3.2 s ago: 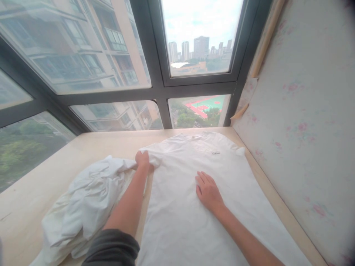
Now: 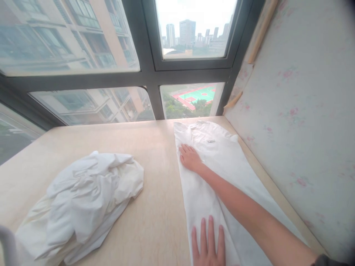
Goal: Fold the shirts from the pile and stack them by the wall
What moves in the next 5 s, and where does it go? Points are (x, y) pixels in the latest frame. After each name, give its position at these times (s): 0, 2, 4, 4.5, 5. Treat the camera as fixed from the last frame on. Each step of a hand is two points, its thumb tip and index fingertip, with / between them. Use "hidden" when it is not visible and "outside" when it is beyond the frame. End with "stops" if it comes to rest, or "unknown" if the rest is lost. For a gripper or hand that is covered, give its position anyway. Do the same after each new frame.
white T-shirt with small chest logo: (219, 185) (200, 175) stops
left hand: (233, 261)/(223, 227) (167, 155)/(161, 147) stops
right hand: (181, 153)/(179, 147) (223, 128)/(223, 128) (229, 129)/(230, 128) (229, 128)/(230, 125) (218, 131)/(216, 130)

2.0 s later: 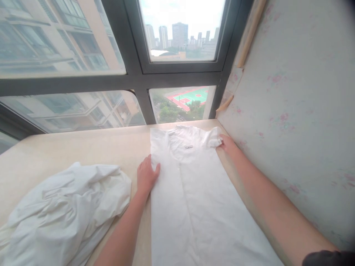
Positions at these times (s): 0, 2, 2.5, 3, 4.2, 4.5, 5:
white T-shirt with small chest logo: (194, 185) (194, 185) (194, 186) (194, 187) (193, 182) (193, 178) (195, 175)
left hand: (158, 164)/(152, 156) (157, 164)/(153, 158) (157, 164)/(153, 158) (157, 164)/(153, 158) (153, 161)/(150, 153) (193, 136)/(190, 133) (203, 127)/(201, 126)
right hand: (216, 133)/(217, 133) (222, 134)/(224, 133) (222, 133)/(224, 130) (211, 137)/(209, 136) (217, 152)/(216, 151) stops

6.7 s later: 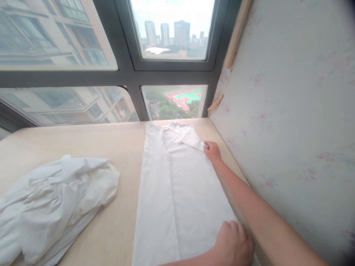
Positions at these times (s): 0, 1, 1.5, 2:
white T-shirt with small chest logo: (179, 181) (172, 189) (171, 188) (170, 186)
right hand: (206, 147)/(203, 143) (170, 150)/(173, 146) (178, 163)/(176, 158) (185, 215)/(181, 197)

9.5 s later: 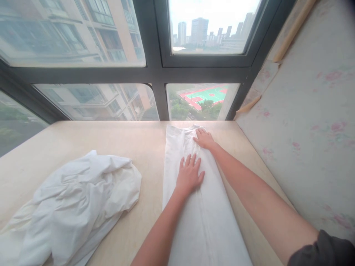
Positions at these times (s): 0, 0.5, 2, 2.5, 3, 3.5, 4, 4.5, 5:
white T-shirt with small chest logo: (194, 185) (193, 186) (199, 207) (199, 209) (217, 256) (199, 199) (198, 197) (196, 196) (204, 212)
left hand: (204, 172)/(201, 159) (203, 170)/(201, 158) outside unknown
right hand: (194, 138)/(195, 131) (205, 137)/(205, 132) outside outside outside (228, 182)/(225, 174) (224, 180)/(221, 175) (214, 191)/(205, 181) (210, 217)/(204, 198)

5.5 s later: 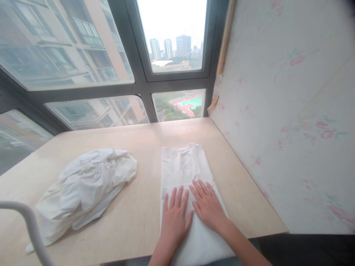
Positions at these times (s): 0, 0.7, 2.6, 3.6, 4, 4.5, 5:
white T-shirt with small chest logo: (189, 196) (186, 189) (185, 198) (180, 176) (179, 176) (192, 193) (201, 170)
left hand: (188, 209)/(188, 191) (159, 205)/(159, 191) (151, 221)/(149, 213) (159, 167)/(154, 158) (177, 174)/(174, 163) (186, 192)/(186, 178) (161, 173)/(162, 171)
right hand: (196, 201)/(189, 186) (210, 189)/(207, 175) (229, 195)/(226, 185) (194, 153)/(192, 145) (181, 171)/(180, 161) (193, 198)/(191, 183) (200, 174)/(199, 163)

